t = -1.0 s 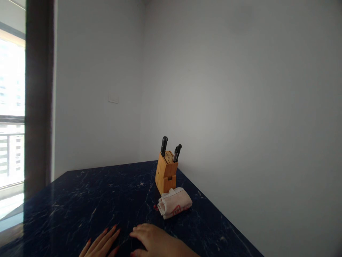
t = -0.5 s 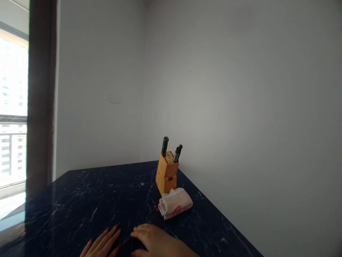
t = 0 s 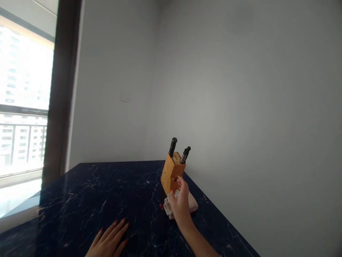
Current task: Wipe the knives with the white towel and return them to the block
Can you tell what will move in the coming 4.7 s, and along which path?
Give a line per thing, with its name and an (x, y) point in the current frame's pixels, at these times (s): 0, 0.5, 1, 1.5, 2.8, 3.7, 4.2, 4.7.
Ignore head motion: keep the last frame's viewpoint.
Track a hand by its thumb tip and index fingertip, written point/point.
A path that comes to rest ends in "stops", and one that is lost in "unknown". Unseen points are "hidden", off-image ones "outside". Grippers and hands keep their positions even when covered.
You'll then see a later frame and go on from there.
wooden knife block: (173, 173) (171, 174) (154, 178) (121, 186) (113, 184) (85, 188) (74, 186) (66, 190)
black-handled cleaver: (172, 152) (172, 151) (156, 152) (121, 157) (116, 156) (83, 156) (71, 154) (69, 153)
left hand: (125, 242)/(130, 225) (127, 240)/(131, 223) (126, 241)/(132, 223) (125, 242)/(130, 225) (102, 237)/(112, 215) (79, 216)/(65, 203) unknown
right hand: (173, 191)/(177, 179) (170, 180)/(182, 169) (154, 185)/(165, 171) (121, 197)/(138, 175) (110, 203)/(130, 178) (84, 205)/(89, 196) (72, 205)/(84, 192) (75, 227)/(93, 195)

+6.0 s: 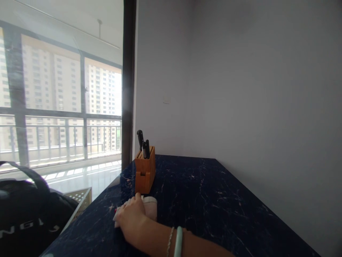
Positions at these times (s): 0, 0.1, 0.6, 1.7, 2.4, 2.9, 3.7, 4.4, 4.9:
white towel with red print: (180, 200) (171, 200) (138, 201) stops

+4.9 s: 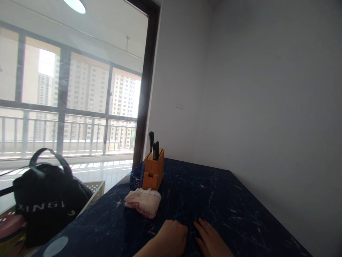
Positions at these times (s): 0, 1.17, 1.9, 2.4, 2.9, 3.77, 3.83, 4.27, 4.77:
wooden knife block: (153, 171) (153, 171) (153, 171) (155, 172) (158, 171) (201, 177) stops
white towel with red print: (144, 202) (144, 202) (156, 203) (218, 229) (221, 229) (216, 224) (215, 223) (213, 221) (211, 219)
black-handled cleaver: (152, 147) (152, 147) (152, 147) (152, 146) (155, 144) (197, 157) stops
left hand: (183, 233)/(183, 240) (181, 225)/(182, 230) (144, 185)/(142, 175) (154, 184)/(144, 174) (161, 180)/(149, 174) (206, 190)/(193, 181) (206, 190)/(193, 181) (206, 189)/(192, 179) (197, 193)/(186, 181)
right hand: (197, 239)/(195, 224) (194, 232)/(190, 219) (169, 205)/(171, 206) (235, 231)/(241, 239) (240, 238)/(245, 244) unknown

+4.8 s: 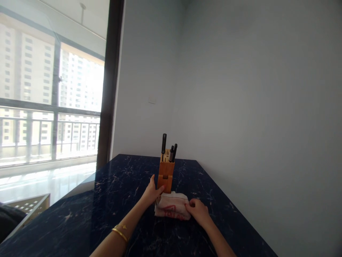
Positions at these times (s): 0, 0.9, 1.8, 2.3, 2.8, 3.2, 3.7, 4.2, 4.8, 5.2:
black-handled cleaver: (163, 153) (167, 152) (166, 150) (165, 150) (168, 122) (152, 129) (152, 180) (146, 196) (138, 205) (139, 205)
left hand: (163, 185)/(154, 176) (164, 181)/(159, 176) (148, 207)/(143, 224) (149, 210)/(145, 223) (148, 206)/(145, 220) (147, 205)/(144, 220) (150, 215)/(145, 226) (139, 189)/(154, 198) (143, 205)/(149, 207) (144, 206)/(148, 208)
right hand: (187, 203)/(188, 207) (189, 200)/(190, 205) (170, 135)/(180, 128) (167, 139)/(169, 142) (169, 97)/(172, 99) (172, 107)/(175, 111) (184, 178)/(183, 175) (165, 213)/(160, 205) (158, 217)/(158, 205) (166, 175)/(182, 168)

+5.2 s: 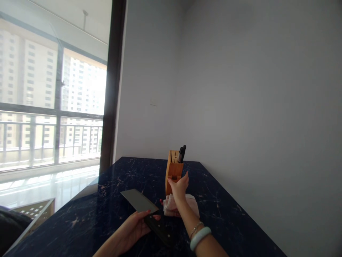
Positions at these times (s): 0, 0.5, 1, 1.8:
white towel with red print: (181, 206) (181, 206) (180, 206) (200, 207)
right hand: (171, 177)/(187, 170) (173, 177)/(187, 167) (176, 218)/(170, 199) (197, 207)/(193, 201)

